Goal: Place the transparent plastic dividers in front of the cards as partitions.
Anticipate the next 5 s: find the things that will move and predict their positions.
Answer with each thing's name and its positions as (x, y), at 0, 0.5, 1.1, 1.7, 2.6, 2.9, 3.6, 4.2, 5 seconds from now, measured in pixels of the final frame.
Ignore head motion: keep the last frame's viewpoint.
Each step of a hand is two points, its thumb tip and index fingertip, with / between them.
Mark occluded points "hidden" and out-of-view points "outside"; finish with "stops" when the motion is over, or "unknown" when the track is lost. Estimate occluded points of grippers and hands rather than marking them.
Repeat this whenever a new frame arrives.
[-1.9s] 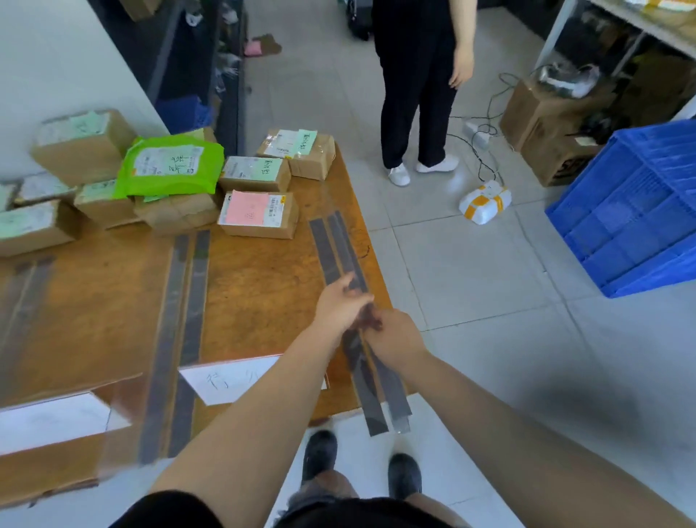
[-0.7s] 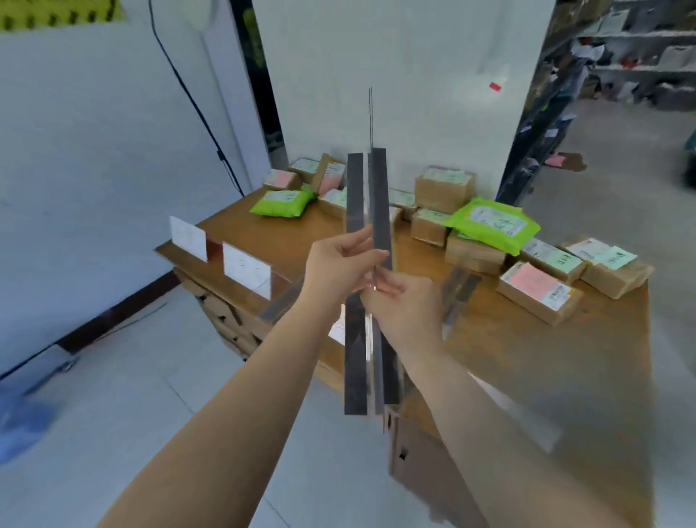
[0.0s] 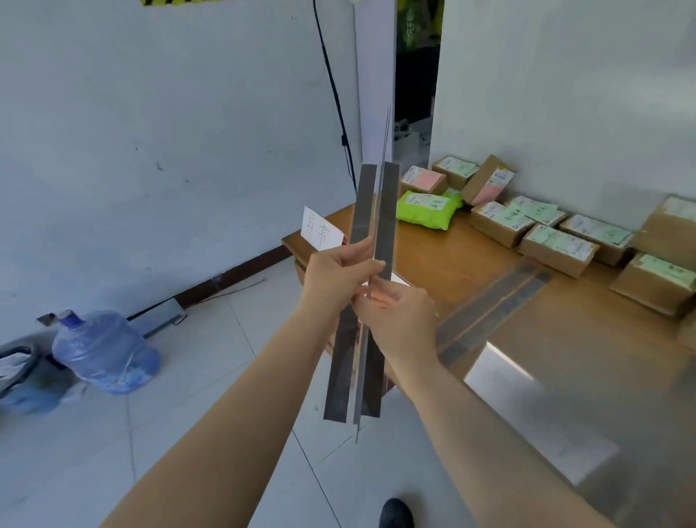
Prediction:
transparent plastic divider with dark strips: (368, 288) (341, 245) (358, 253) (363, 273) (379, 282) (388, 277) (385, 274) (390, 273) (395, 280)
green mailer bag labeled 异常: (426, 209) (426, 209) (426, 209) (426, 209) (419, 202) (424, 202) (404, 187) (405, 182) (397, 171)
left hand: (382, 262)/(373, 237) (341, 199)/(341, 184) (342, 200)/(351, 195) (360, 213)/(368, 212) (359, 235)/(370, 232) (378, 229)/(382, 230) (374, 223)/(381, 226) (382, 222)/(390, 223) (381, 172)/(387, 168)
right hand: (353, 284)/(355, 281) (317, 216)/(318, 218) (324, 206)/(319, 204) (342, 217)/(335, 224) (345, 242)/(345, 246) (354, 237)/(357, 238) (355, 235)/(381, 222) (363, 231)/(390, 220) (387, 184)/(407, 174)

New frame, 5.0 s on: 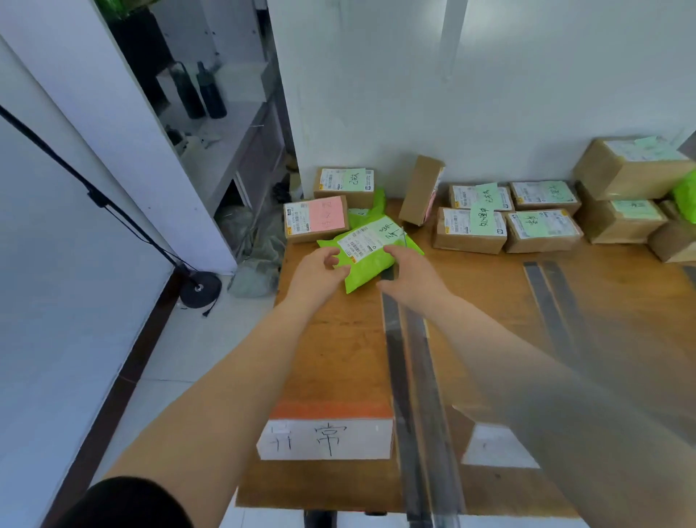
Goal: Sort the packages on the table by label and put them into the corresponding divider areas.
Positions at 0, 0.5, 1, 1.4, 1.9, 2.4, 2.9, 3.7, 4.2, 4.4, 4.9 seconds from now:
green mailer bag labeled 异常: (370, 248) (364, 246) (371, 234) (373, 188) (327, 265) (294, 311) (300, 341) stops
cardboard box with large pink 待处理 note: (316, 218) (316, 218) (316, 218) (316, 218) (316, 218) (316, 218) (316, 218) (316, 218) (312, 234) (325, 210) (381, 184)
left hand: (348, 265)/(338, 247) (341, 255)/(332, 253) (358, 236)/(344, 233) (356, 201)/(332, 186) (282, 251)/(282, 226) (268, 259)/(261, 251) (287, 312)/(267, 286) (293, 240)/(281, 240) (307, 235)/(298, 227) (304, 207)/(306, 205) (327, 185)/(315, 195)
right hand: (379, 280)/(384, 243) (377, 231)/(390, 218) (378, 221)/(391, 222) (389, 173)/(407, 157) (331, 263)/(333, 220) (308, 313)/(333, 286) (311, 333)/(333, 325) (324, 243)/(348, 220) (312, 231)/(325, 223) (323, 207)/(339, 200) (380, 177)/(397, 174)

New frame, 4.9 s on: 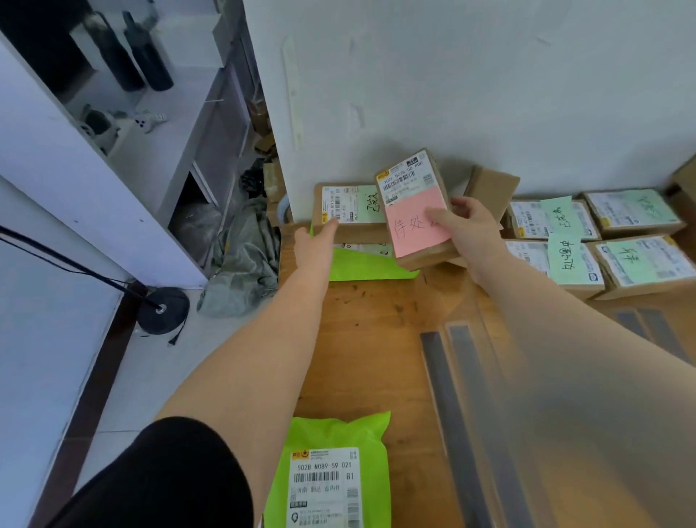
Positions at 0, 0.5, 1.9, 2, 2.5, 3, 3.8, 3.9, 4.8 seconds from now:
cardboard box with large pink 待处理 note: (416, 209) (419, 204) outside hidden hidden outside outside outside outside
cardboard box with green 已完成 note: (353, 209) (355, 199) outside outside hidden outside (599, 477) (590, 474) (561, 457)
left hand: (336, 215)/(314, 226) (342, 206)/(300, 211) outside unknown

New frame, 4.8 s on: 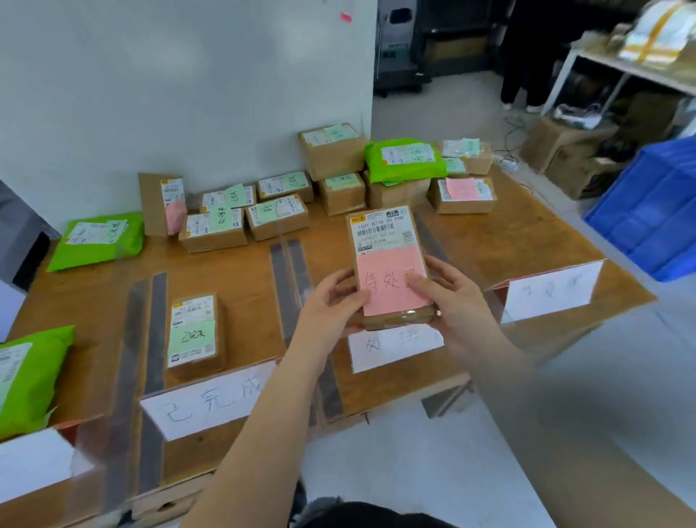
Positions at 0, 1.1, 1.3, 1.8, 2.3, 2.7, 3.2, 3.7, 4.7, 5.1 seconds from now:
cardboard box with large pink 待处理 note: (389, 267) (550, 192) (538, 195) (528, 218) (504, 242) (500, 248) stops
cardboard box with pink 待处理 note: (464, 194) (464, 194) (464, 194) (464, 194) (464, 194) (464, 194) (471, 190) (482, 177) (492, 160) (497, 168)
left hand: (368, 286)/(356, 263) (538, 206)/(513, 195) (534, 208)/(505, 201) (531, 227)/(503, 223) (500, 254)/(485, 245) (494, 238)/(474, 232) (466, 190)/(442, 189) (467, 184)/(454, 186) (438, 165)/(424, 183) (438, 177)/(426, 185)
right hand: (405, 277)/(417, 255) (565, 197)/(564, 187) (553, 201)/(543, 196) (544, 227)/(527, 221) (521, 253)/(510, 249) (511, 242)/(507, 235) (485, 195)/(491, 194) (495, 177)/(502, 176) (493, 152)/(487, 157) (497, 158)/(490, 167)

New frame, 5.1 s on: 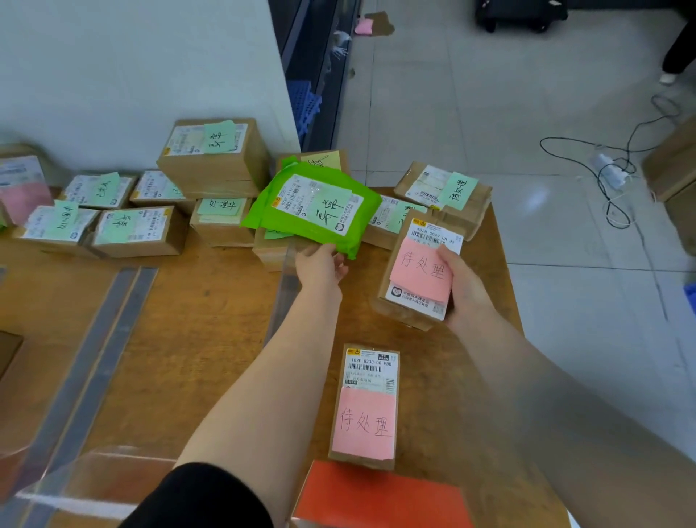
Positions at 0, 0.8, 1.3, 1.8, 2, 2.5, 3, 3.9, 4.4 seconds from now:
cardboard box with pink 待处理 note: (422, 270) (452, 290) (462, 306) (481, 311) (477, 350) (447, 425) (450, 439) (450, 439) hidden
green mailer bag labeled 异常: (313, 206) (359, 218) (369, 246) (369, 253) (363, 269) (351, 341) (340, 401) outside outside
left hand: (337, 247)/(326, 248) (354, 282)/(353, 267) (394, 277)/(357, 270) (372, 271)/(348, 257) (360, 290)/(336, 271) (343, 368)/(323, 340) (329, 440)/(312, 412) outside outside
right hand: (431, 250)/(430, 253) (462, 268)/(467, 265) (468, 284)/(475, 283) (486, 291)/(485, 285) (480, 326)/(483, 316) (450, 387)/(458, 380) (405, 400)/(411, 350) outside outside

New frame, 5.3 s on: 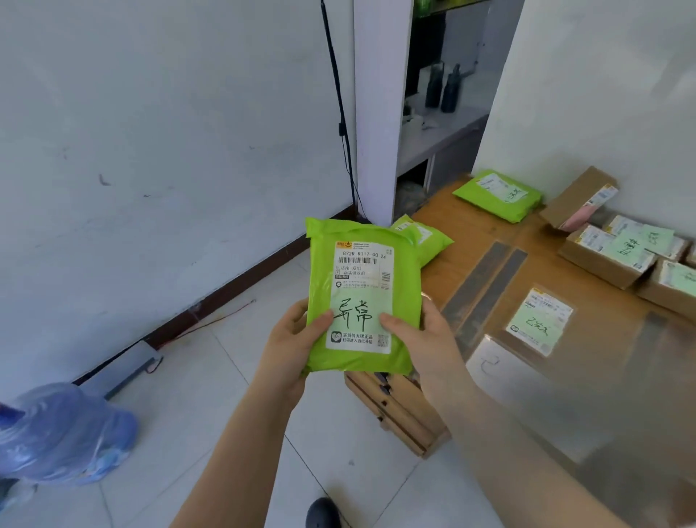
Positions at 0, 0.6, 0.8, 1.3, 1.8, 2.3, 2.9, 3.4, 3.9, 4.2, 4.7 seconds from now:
green mailer bag labeled 异常: (362, 297) (401, 261) (410, 250) (471, 294) (473, 339) (459, 345) (435, 368) stops
green mailer bag labeled 已完成: (498, 195) (498, 195) (498, 195) (498, 195) (498, 195) (498, 195) (498, 195) (498, 193) (493, 190) (488, 185) (484, 160)
cardboard box with pink 待处理 note: (580, 199) (580, 199) (580, 199) (580, 199) (580, 199) (580, 199) (580, 199) (566, 194) (565, 191) (559, 188) (579, 178)
left hand: (333, 312)/(334, 300) (341, 227)/(341, 212) (359, 205)/(360, 191) (415, 221)/(419, 209) (427, 252)/(436, 247) (431, 258)/(439, 253) (480, 191)/(480, 183) (492, 199)/(487, 204) (492, 188)/(481, 190) (485, 187)/(476, 183) (472, 148)/(475, 142)
right hand: (377, 316)/(387, 292) (376, 232)/(384, 217) (391, 209)/(400, 196) (442, 226)/(453, 215) (455, 264)/(466, 262) (452, 282)/(466, 282) (556, 195)/(571, 188) (566, 205)/(572, 197) (551, 189)/(579, 194) (540, 179)/(563, 192) (571, 165)/(593, 175)

